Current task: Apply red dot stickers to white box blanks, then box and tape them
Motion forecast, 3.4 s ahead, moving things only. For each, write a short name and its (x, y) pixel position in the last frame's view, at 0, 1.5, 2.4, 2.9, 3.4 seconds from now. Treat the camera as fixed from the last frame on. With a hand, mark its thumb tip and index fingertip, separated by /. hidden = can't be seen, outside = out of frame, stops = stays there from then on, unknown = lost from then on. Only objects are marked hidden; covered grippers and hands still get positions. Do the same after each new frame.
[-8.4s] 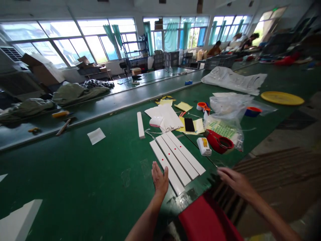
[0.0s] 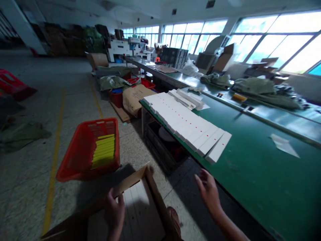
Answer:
bunch of six white boxes with red dots: (205, 139) (216, 142) (223, 175) outside outside
left hand: (120, 191)/(115, 188) (202, 134)/(194, 127) (210, 178)/(203, 172) outside outside
right hand: (198, 176)/(201, 170) (231, 147)/(231, 150) (241, 176)/(234, 170) (201, 220)/(188, 197) (147, 239)/(142, 228)

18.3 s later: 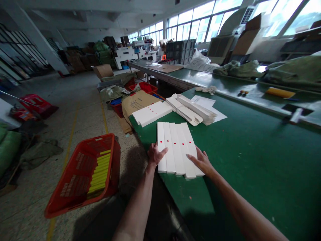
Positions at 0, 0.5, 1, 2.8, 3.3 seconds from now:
bunch of five white boxes with red dots: (176, 149) (175, 186) outside outside outside
left hand: (167, 149)/(160, 145) (160, 200)/(155, 174) unknown
right hand: (189, 154)/(191, 145) (197, 200)/(198, 178) outside outside unknown

